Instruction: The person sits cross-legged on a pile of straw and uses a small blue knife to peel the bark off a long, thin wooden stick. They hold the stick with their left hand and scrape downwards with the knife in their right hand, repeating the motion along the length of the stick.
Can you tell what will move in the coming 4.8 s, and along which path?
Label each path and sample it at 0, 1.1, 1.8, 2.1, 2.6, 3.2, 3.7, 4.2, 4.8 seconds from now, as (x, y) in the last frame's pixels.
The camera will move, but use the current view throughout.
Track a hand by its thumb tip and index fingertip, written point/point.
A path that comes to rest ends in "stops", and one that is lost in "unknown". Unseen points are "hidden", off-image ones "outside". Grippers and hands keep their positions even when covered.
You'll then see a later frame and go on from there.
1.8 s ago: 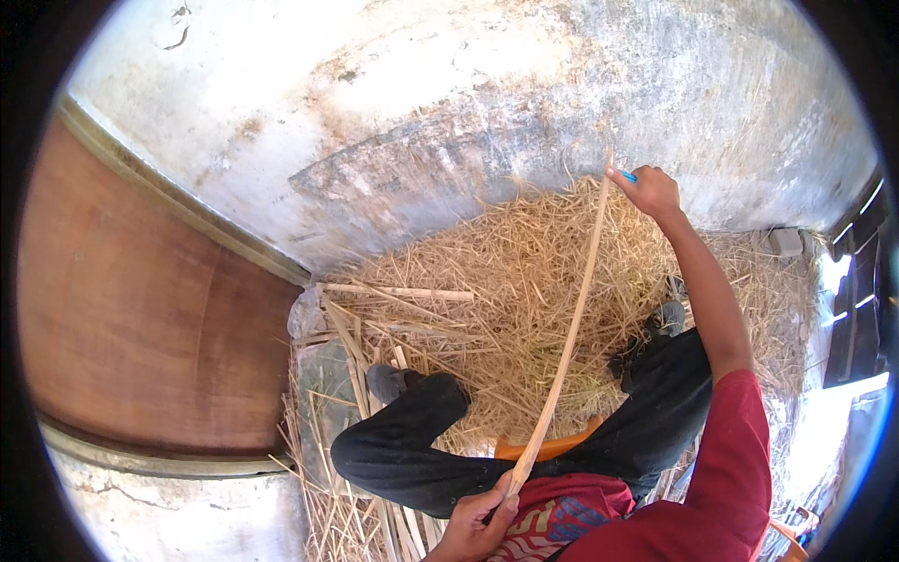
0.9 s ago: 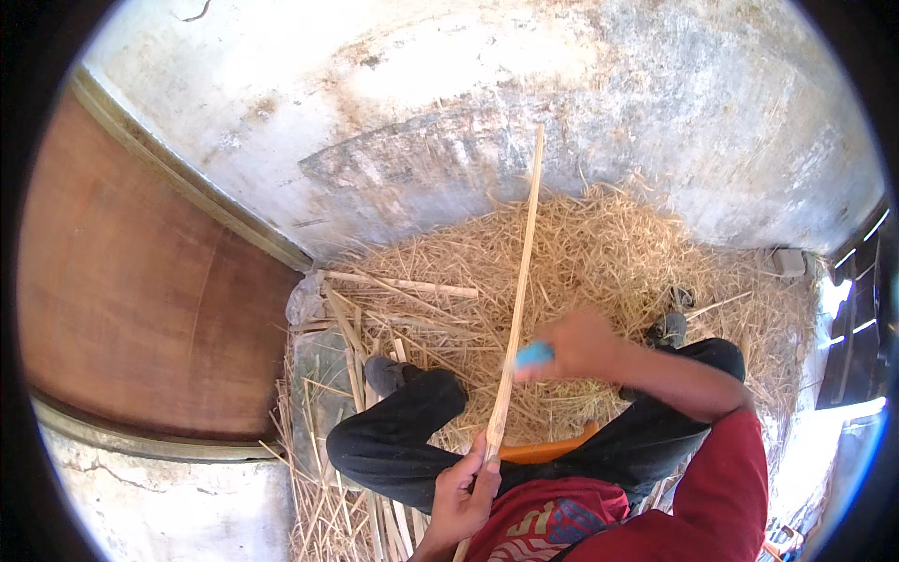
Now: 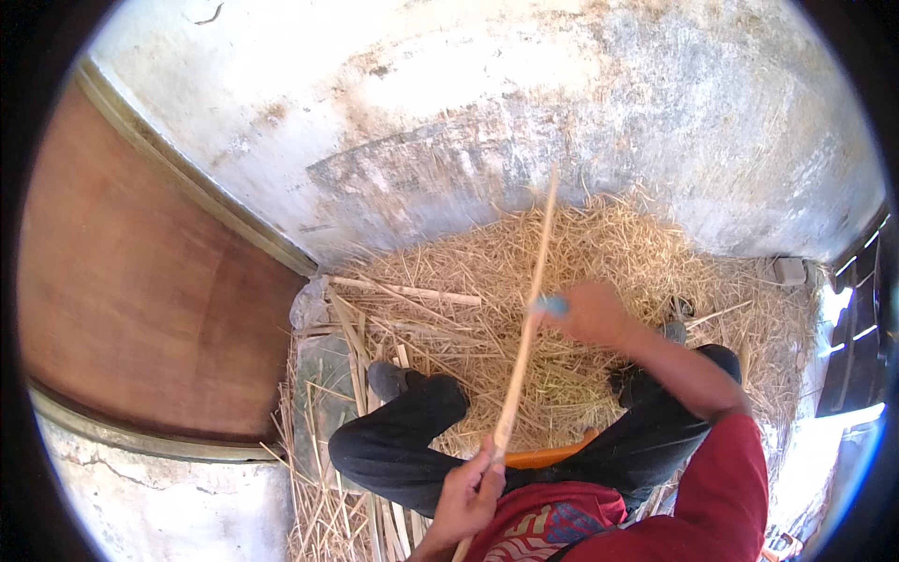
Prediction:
long thin wooden stick: (520, 365) (515, 360) (581, 374) (517, 348) (525, 344) (526, 344) (535, 353) (538, 347) (576, 357)
small blue knife: (552, 305) (546, 302) (615, 246) (642, 222) (554, 325) (549, 328) (568, 278) (569, 290) (649, 188)
left hand: (499, 471)/(494, 436) (499, 468)/(492, 434) (504, 523)/(506, 497) (486, 481)/(483, 449) (503, 431)/(512, 413) (513, 434)/(523, 414) (521, 447)/(525, 425) (516, 460)/(523, 438) (525, 500)/(527, 483)
right hand: (535, 318)/(575, 317) (534, 302)/(572, 305) (649, 187)/(667, 215) (622, 219)/(647, 241) (544, 355)/(579, 330) (542, 350)/(580, 325) (548, 303)/(583, 304) (554, 303)/(589, 303) (630, 185)/(654, 198)

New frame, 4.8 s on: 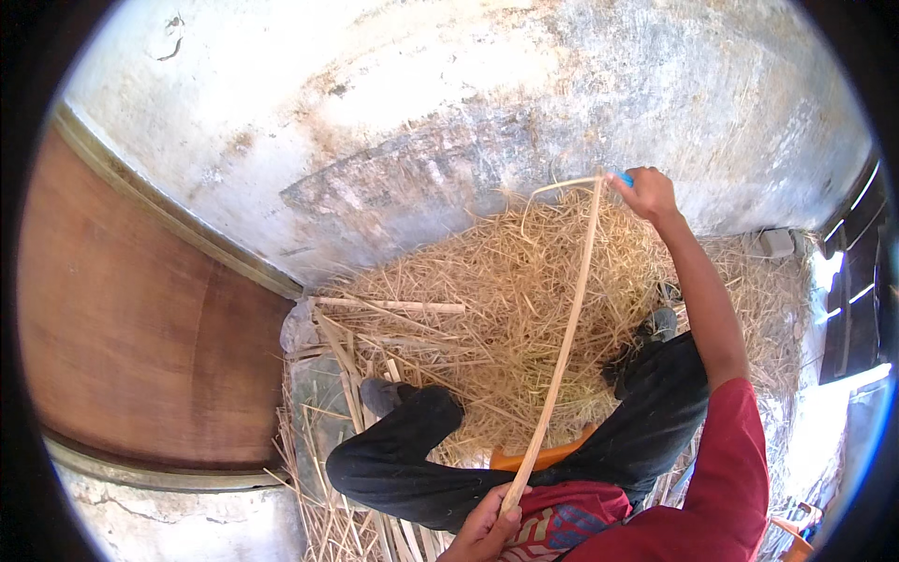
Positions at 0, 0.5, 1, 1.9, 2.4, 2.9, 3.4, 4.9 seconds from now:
long thin wooden stick: (562, 358) (499, 358) (504, 360) (570, 371) (508, 343) (519, 326) (508, 342) (509, 361)
small blue knife: (625, 178) (535, 346) (529, 333) (623, 194) (570, 259) (539, 334) (529, 331) (528, 363)
left hand: (523, 505)/(524, 488) (494, 456)/(485, 424) (500, 462)/(490, 426) (527, 504)/(522, 469) (492, 454)/(492, 419) (505, 437)/(509, 398) (496, 450)/(496, 412) (494, 457)/(511, 432)
right hand: (605, 178)/(632, 188) (532, 367)/(559, 344) (519, 360)/(558, 329) (602, 191)/(630, 210) (550, 270)/(579, 275) (527, 355)/(563, 330) (519, 349)/(553, 331) (521, 374)/(556, 346)

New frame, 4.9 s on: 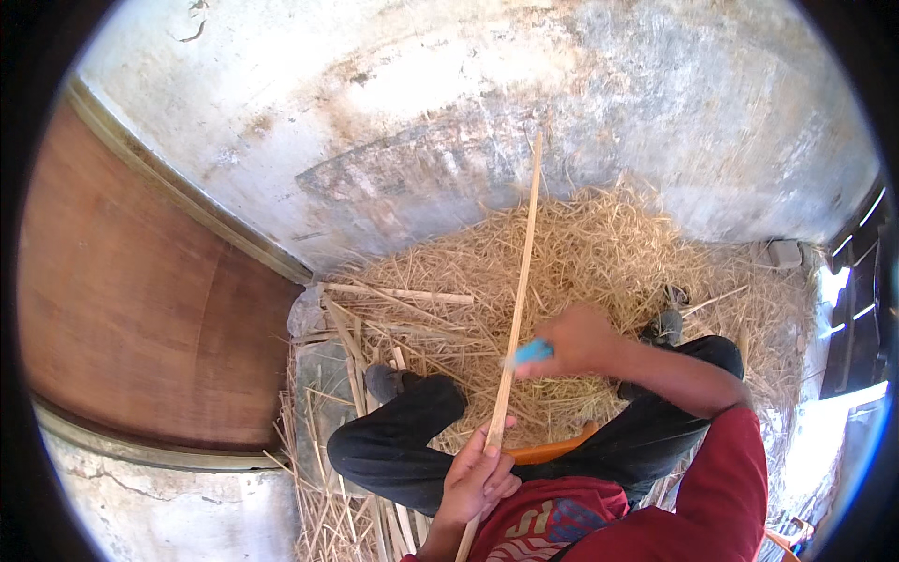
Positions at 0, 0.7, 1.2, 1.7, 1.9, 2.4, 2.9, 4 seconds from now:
long thin wooden stick: (513, 348) (581, 367) (516, 359) (548, 375) (498, 359) (514, 367) (556, 363) (383, 223)
small blue knife: (531, 353) (543, 305) (551, 273) (610, 210) (521, 348) (548, 294) (621, 197) (625, 196)
left hand: (494, 443)/(512, 419) (527, 511)/(534, 494) (504, 462)/(506, 431) (518, 486)/(526, 457) (491, 465)/(500, 437) (498, 477)/(501, 445) (511, 503)/(515, 468) (403, 265)/(403, 227)
right hand: (524, 362)/(559, 337) (674, 162)/(686, 196) (533, 288)/(567, 291) (574, 221)/(598, 250) (517, 343)/(550, 330) (530, 314)/(557, 303) (601, 194)/(635, 216) (603, 185)/(632, 214)

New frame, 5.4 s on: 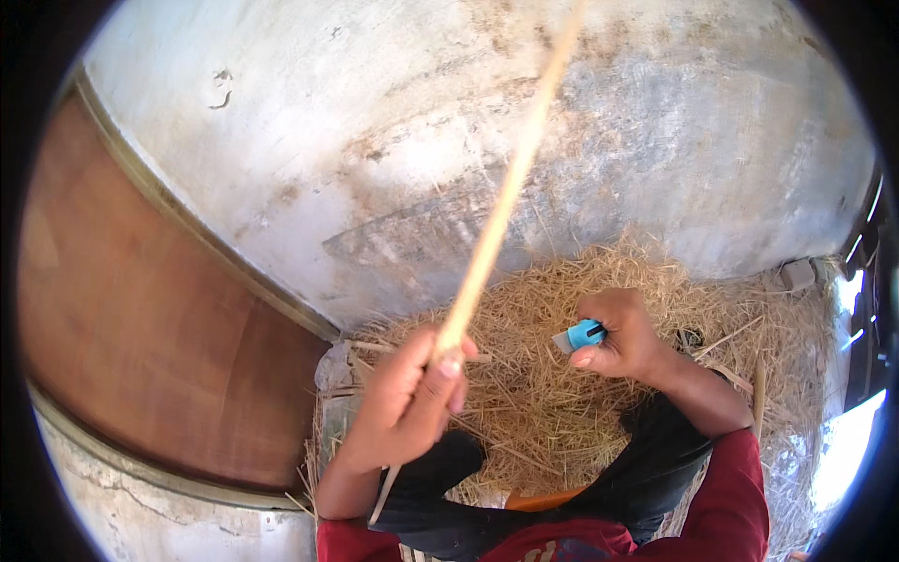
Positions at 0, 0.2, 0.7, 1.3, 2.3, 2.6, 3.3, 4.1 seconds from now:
long thin wooden stick: (480, 267) (555, 310) (529, 344) (532, 365) (554, 387) (564, 402) (509, 382) (510, 396)
small blue knife: (583, 334) (559, 336) (550, 332) (555, 316) (597, 256) (581, 297) (527, 404) (536, 366)
left hand: (457, 370)/(471, 368) (505, 432)/(515, 441) (513, 472)/(499, 436) (512, 492)/(501, 458) (517, 525)/(514, 496) (519, 541)/(520, 521) (489, 472)/(506, 449) (484, 486)/(509, 470)
right hand: (561, 368)/(593, 335) (543, 369)/(583, 339) (537, 358)/(578, 340) (536, 342)/(577, 329) (582, 257)/(616, 262) (670, 203)/(685, 241) (519, 407)/(556, 382) (521, 386)/(555, 372)

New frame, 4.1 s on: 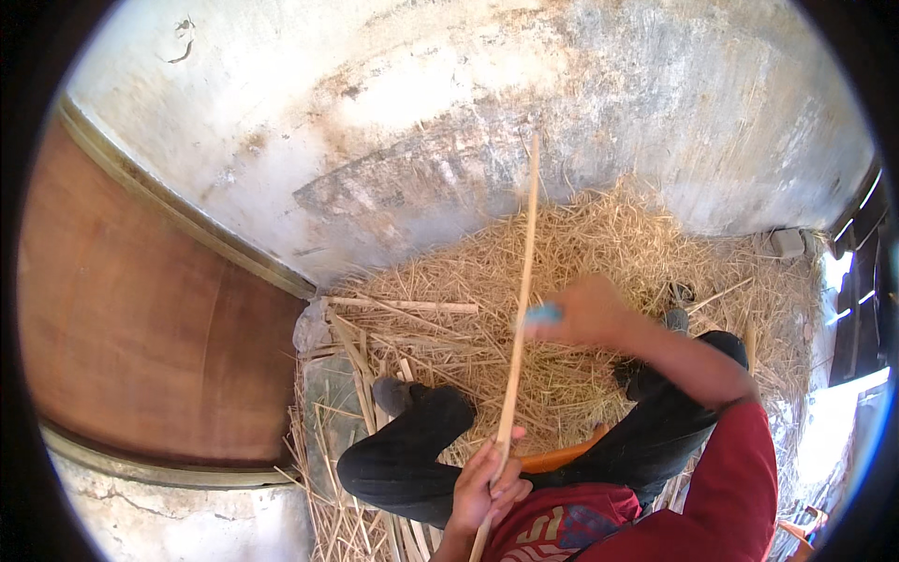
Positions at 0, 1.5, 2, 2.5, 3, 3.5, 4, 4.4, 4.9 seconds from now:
long thin wooden stick: (517, 348) (514, 354) (555, 375) (519, 365) (515, 347) (545, 370) (572, 382) (577, 386) (500, 370)
small blue knife: (542, 315) (544, 312) (605, 208) (609, 232) (537, 317) (586, 212) (622, 195) (588, 244) (526, 325)
left hand: (492, 451)/(518, 432) (490, 458)/(517, 443) (510, 499)/(530, 487) (496, 463)/(512, 443) (505, 427)/(517, 400) (538, 442)/(542, 411) (550, 474)/(556, 442) (530, 505)/(532, 471) (493, 446)/(490, 413)
right hand: (528, 337)/(561, 322) (532, 323)/(569, 301) (588, 211)/(612, 221) (585, 235)/(618, 253) (525, 332)/(562, 317) (562, 212)/(597, 233) (602, 184)/(629, 210) (644, 187)/(662, 215) (512, 341)/(551, 323)

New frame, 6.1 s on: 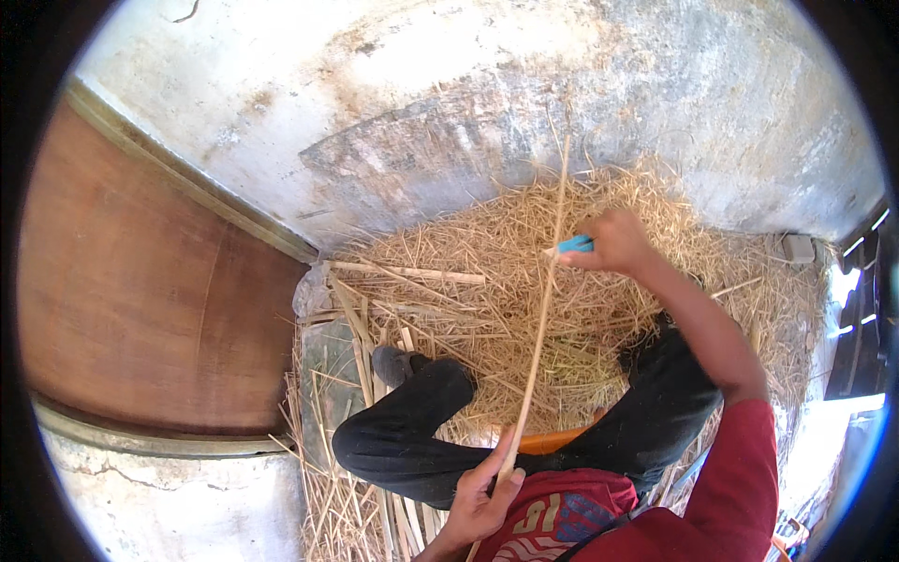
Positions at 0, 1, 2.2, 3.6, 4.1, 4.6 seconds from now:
long thin wooden stick: (538, 351) (611, 321) (514, 334) (537, 355) (529, 340) (527, 348)
small blue knife: (573, 246) (551, 306) (535, 338) hidden (556, 297) (552, 303)
left hand: (520, 471)/(508, 430) (538, 489)/(546, 437) (486, 424)/(505, 390) (496, 474)/(505, 440) (503, 456)/(506, 417) (512, 466)/(506, 428)
right hand: (555, 265)/(593, 252) (545, 316)/(585, 302) (528, 337)/(562, 316) (641, 152)/(656, 190) (539, 315)/(573, 302) (540, 321)/(577, 299)

